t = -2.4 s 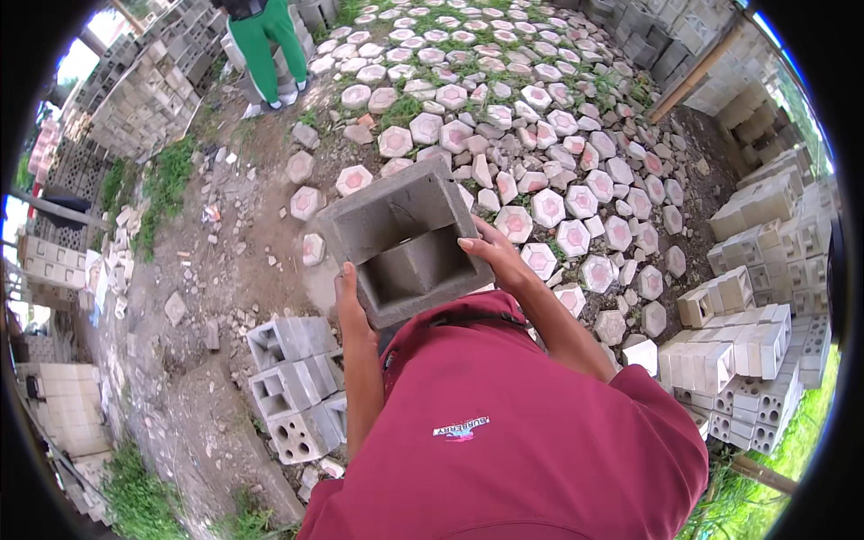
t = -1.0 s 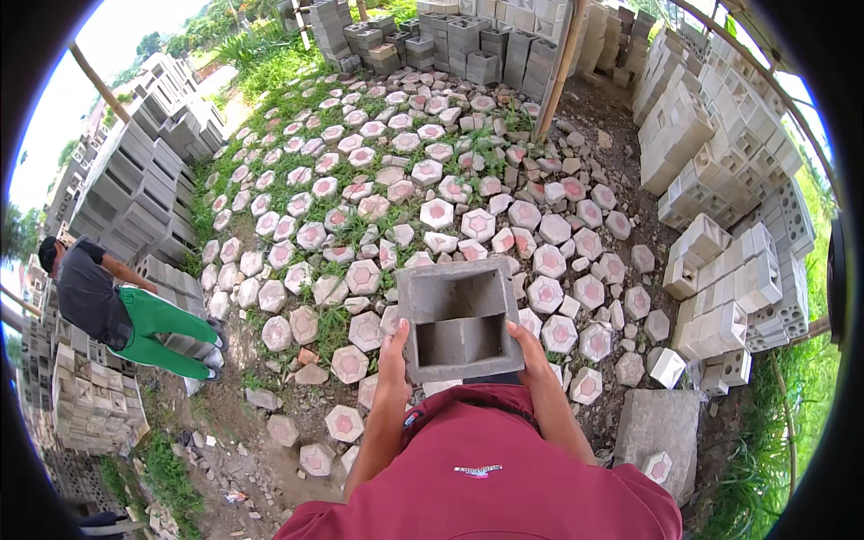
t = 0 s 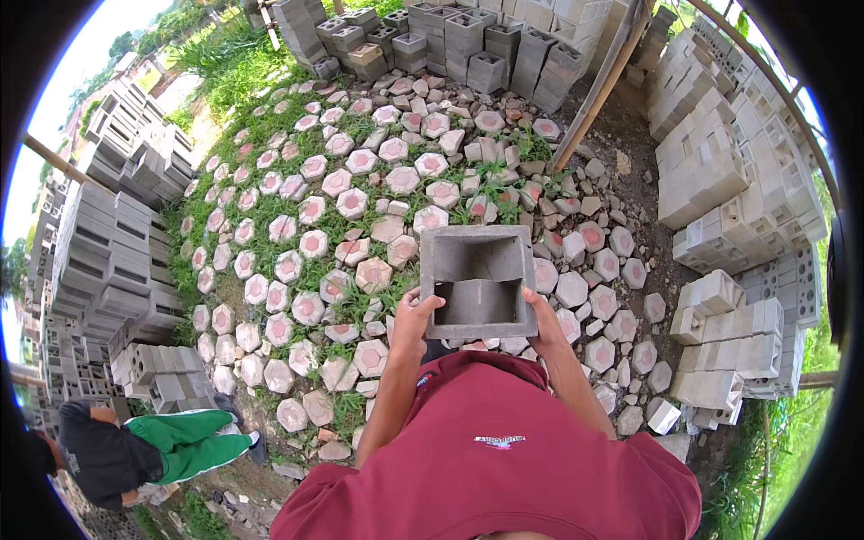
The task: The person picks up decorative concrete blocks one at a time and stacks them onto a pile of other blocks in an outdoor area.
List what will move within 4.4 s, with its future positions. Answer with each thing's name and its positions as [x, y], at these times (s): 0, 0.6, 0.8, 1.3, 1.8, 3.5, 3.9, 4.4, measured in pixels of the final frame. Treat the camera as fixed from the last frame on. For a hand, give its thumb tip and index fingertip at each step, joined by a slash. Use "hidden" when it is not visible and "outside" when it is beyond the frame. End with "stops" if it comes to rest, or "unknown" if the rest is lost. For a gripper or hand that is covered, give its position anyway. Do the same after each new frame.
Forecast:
gray square concrete block with curved dividers: [477, 281] [417, 179] [414, 141] [409, 77] [398, 44] [457, 54] [464, 52] [479, 55]
left hand: [441, 301]/[427, 290] [385, 208]/[380, 201] [385, 172]/[379, 169] [384, 105]/[380, 109] [376, 64]/[378, 67] [440, 59]/[440, 63] [448, 58]/[448, 62] [469, 59]/[463, 64]
right hand: [529, 290]/[513, 292] [467, 191]/[455, 199] [460, 150]/[449, 160] [440, 78]/[438, 92] [422, 50]/[419, 64] [463, 67]/[465, 73] [471, 65]/[473, 72] [485, 69]/[487, 74]

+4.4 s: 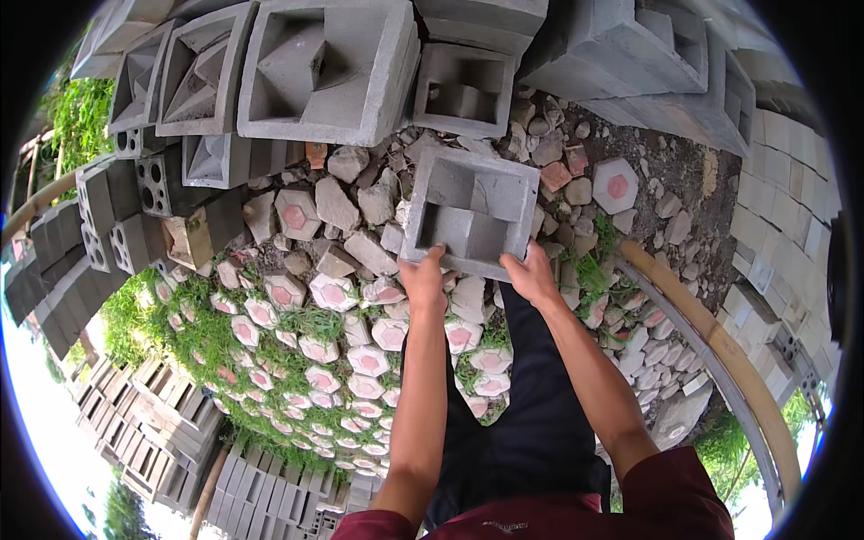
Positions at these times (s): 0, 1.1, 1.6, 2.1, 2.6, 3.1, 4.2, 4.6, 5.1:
gray square concrete block with curved dividers: [471, 213] [466, 79] [468, 100] stops
left hand: [441, 239]/[424, 234] [433, 111]/[424, 110] [387, 227]/[376, 215] [334, 422]/[330, 408] [385, 482]/[385, 470] [382, 523]/[382, 515] outside/[448, 537] outside [544, 534]/[547, 529]
right hand: [506, 253]/[509, 240] [494, 115]/[506, 107] [478, 192]/[466, 148] [344, 396]/[316, 371] [328, 482]/[317, 470] [323, 515]/[320, 508] outside outside [517, 537]/[519, 532]

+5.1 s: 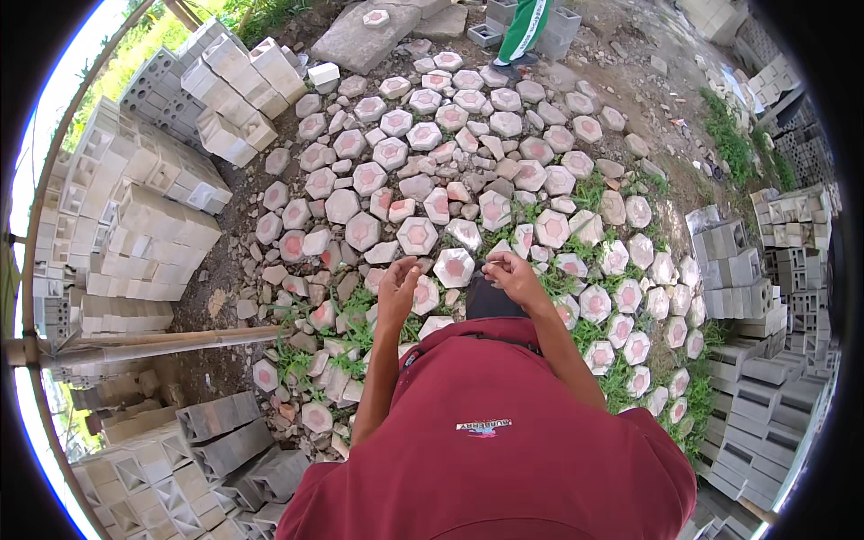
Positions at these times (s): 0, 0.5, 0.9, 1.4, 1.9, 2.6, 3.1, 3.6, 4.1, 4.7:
left hand: [414, 269]/[413, 260] [411, 113]/[411, 110] [422, 63]/[425, 64] [422, 16]/[425, 17] outside outside outside outside outside [485, 4]/[485, 7]
right hand: [488, 266]/[486, 259] [474, 97]/[473, 97] [477, 63]/[477, 65] [463, 20]/[465, 22] outside outside outside outside outside/[515, 4] [500, 13]/[505, 17]

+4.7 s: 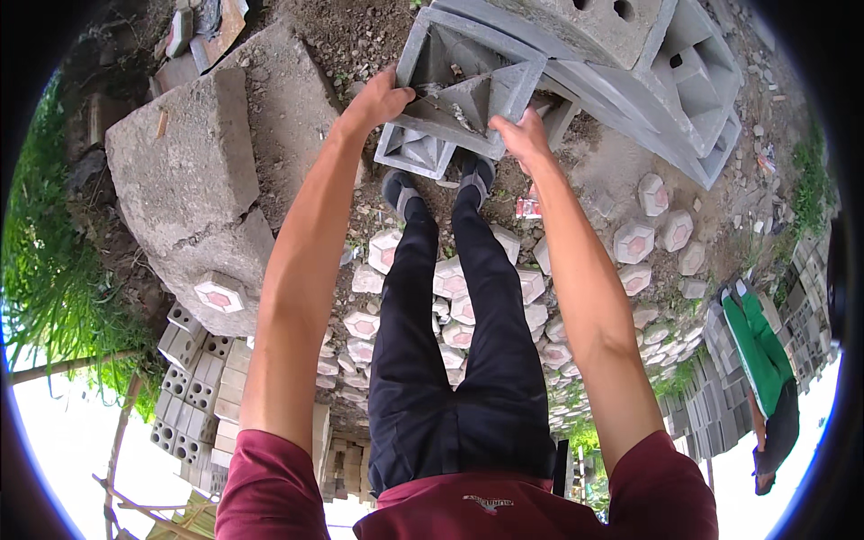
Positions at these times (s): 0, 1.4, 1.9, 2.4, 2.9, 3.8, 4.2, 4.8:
gray square concrete block with triangular facets: [467, 82] outside outside outside [520, 529] [522, 517] [513, 519] [513, 515]
right hand: [495, 123]/[507, 106] outside outside outside/[498, 539] outside/[496, 525] [508, 526]/[504, 517] [500, 525]/[498, 517] [503, 520]/[501, 513]

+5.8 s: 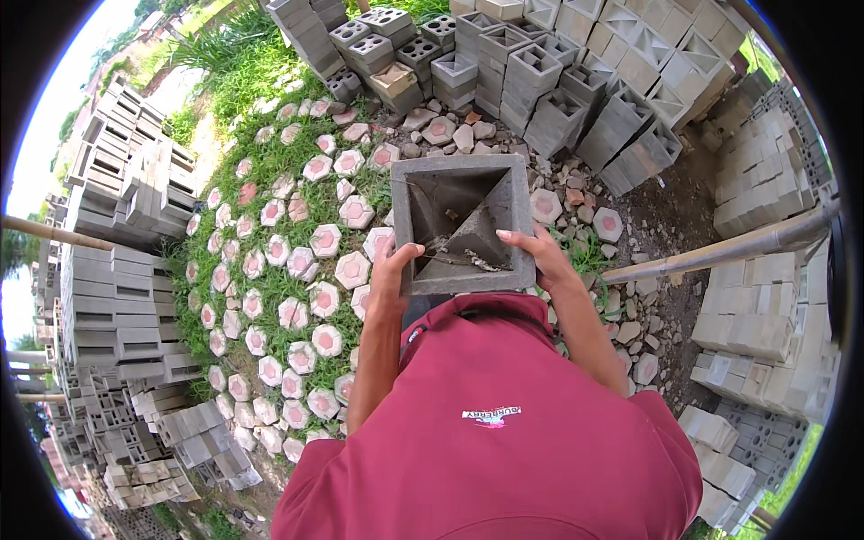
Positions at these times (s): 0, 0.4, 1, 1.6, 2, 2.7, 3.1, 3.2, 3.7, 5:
gray square concrete block with triangular facets: [463, 224] [440, 134] [375, 55] [419, 42] [436, 45] [450, 53] stops
left hand: [417, 252]/[418, 238] [407, 155]/[412, 151] [353, 77]/[359, 80] [398, 54]/[401, 60] [420, 54]/[422, 56] [434, 65]/[435, 72] [437, 66]/[438, 72] [437, 66]/[438, 71] [437, 64]/[436, 72] [431, 100]/[433, 105]
right hand: [507, 243]/[503, 222] [485, 165]/[485, 157] [408, 82]/[414, 83] [433, 62]/[441, 70] [444, 69]/[446, 73] [453, 71]/[458, 76] [456, 72]/[461, 77] [456, 72]/[460, 77] [458, 74]/[468, 80] [410, 152]/[417, 161]

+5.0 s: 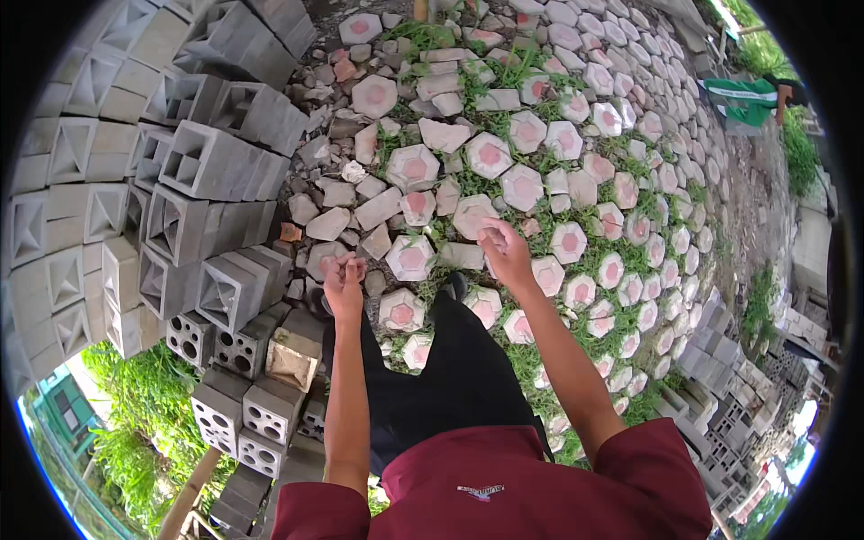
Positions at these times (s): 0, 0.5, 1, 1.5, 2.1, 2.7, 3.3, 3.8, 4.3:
left hand: [350, 260]/[353, 255] [577, 174]/[577, 171] [668, 80]/[666, 82] [700, 55]/[697, 57] [723, 28]/[722, 31] [728, 11]/[727, 14] [728, 11]/[727, 14] unknown
right hand: [483, 236]/[485, 222] [640, 261]/[638, 251] [705, 156]/[704, 151] [728, 115]/[725, 114] [747, 68]/[744, 68] [750, 47]/[748, 49] [747, 49]/[746, 51] [756, 44]/[754, 45] [753, 46]/[752, 48]

